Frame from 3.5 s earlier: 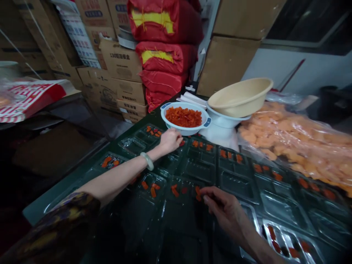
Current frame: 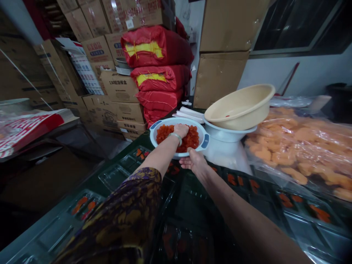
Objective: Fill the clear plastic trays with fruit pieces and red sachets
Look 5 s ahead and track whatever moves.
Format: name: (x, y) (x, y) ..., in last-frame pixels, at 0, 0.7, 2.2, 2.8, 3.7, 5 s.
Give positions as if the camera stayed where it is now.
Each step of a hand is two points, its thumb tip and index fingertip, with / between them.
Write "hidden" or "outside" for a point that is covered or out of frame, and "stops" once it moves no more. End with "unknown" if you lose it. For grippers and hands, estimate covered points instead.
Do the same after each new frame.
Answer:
left hand: (187, 134)/(186, 130) (187, 127)/(184, 125) (183, 238)/(175, 249) (206, 174)/(207, 170) (191, 246)/(186, 254) outside
right hand: (187, 150)/(183, 153) (187, 153)/(182, 156) (249, 177)/(247, 171) outside/(297, 253) outside (188, 135)/(192, 134)

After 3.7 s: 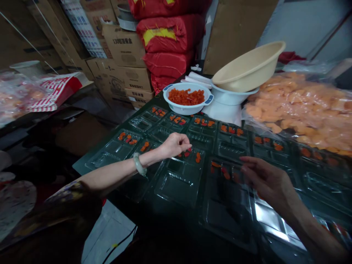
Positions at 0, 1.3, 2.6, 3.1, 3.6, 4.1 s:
cream plastic basin: (249, 68) (249, 68) (249, 68) (249, 68) (252, 55) (257, 37)
small red sachet: (189, 150) (111, 159) (131, 155) (158, 146) (158, 148) (158, 149)
left hand: (191, 146)/(188, 150) (110, 158)/(109, 161) (130, 156)/(128, 155) (156, 149)/(157, 151) (156, 151)/(153, 153) (160, 105)/(162, 104)
right hand: (242, 168)/(239, 161) (194, 96)/(198, 96) (190, 151)/(189, 150) (223, 112)/(224, 113) unknown

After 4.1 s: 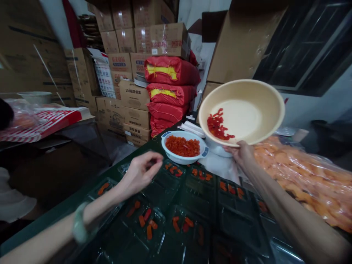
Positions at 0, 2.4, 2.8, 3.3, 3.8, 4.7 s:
cream plastic basin: (241, 113) (189, 132) stops
handful of red sachets: (217, 125) (195, 188) outside outside outside outside
left hand: (162, 163)/(164, 161) (204, 184)/(206, 190) outside outside outside outside
right hand: (234, 144)/(233, 138) (203, 205)/(206, 206) outside (273, 237)/(276, 234) (295, 197)/(300, 198) outside

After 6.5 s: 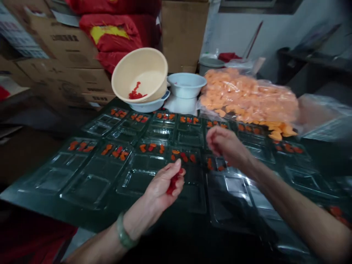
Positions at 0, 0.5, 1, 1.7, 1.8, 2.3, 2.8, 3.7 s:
handful of red sachets: (174, 183) (197, 186) (187, 188) (210, 209) (208, 210) (194, 205) (220, 229) (223, 216)
left hand: (180, 161)/(176, 168) (200, 165)/(201, 173) (194, 165)/(197, 173) (223, 185)/(215, 195) (221, 185)/(214, 196) (202, 190)/(207, 186) (228, 197)/(238, 218) (230, 193)/(238, 198)
right hand: (210, 137)/(208, 135) (211, 169)/(214, 175) unknown

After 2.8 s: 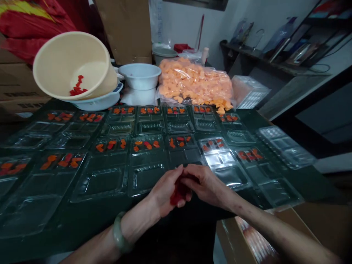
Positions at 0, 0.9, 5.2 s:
handful of red sachets: (178, 192) (182, 182) (168, 167)
left hand: (183, 165)/(191, 178) (184, 161)/(192, 164) (181, 149)/(178, 152)
right hand: (184, 180)/(182, 186) (212, 151)/(207, 148) (225, 119)/(226, 120)

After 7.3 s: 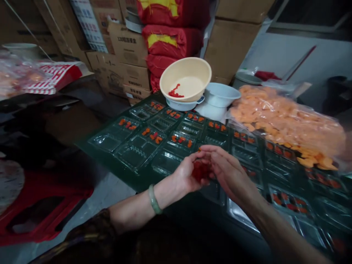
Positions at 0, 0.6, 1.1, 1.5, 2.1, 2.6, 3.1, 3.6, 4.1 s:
cream plastic basin: (185, 79) (185, 79) (185, 79) (185, 79) (185, 79) (185, 79) (185, 79) (188, 79) (187, 64)
handful of red sachets: (200, 170) (177, 157) (171, 153) (159, 149) (154, 145) (152, 147) (146, 143) (153, 107) hidden
few orange fruit pieces: hidden hidden hidden hidden (154, 139) (158, 129) (180, 84) hidden hidden
left hand: (204, 154)/(208, 161) (169, 140)/(187, 141) (166, 139)/(182, 138) (154, 131)/(168, 131) (151, 132)/(160, 135) (154, 136)/(160, 138) (148, 133)/(154, 134) (153, 101)/(155, 98) (150, 75)/(156, 76)
right hand: (211, 153)/(202, 149) (187, 151)/(180, 149) (181, 152)/(182, 157) (164, 144)/(154, 143) (155, 143)/(152, 145) (157, 125)/(161, 125) (180, 83)/(177, 86) (193, 90)/(191, 93) (193, 79)/(192, 80)

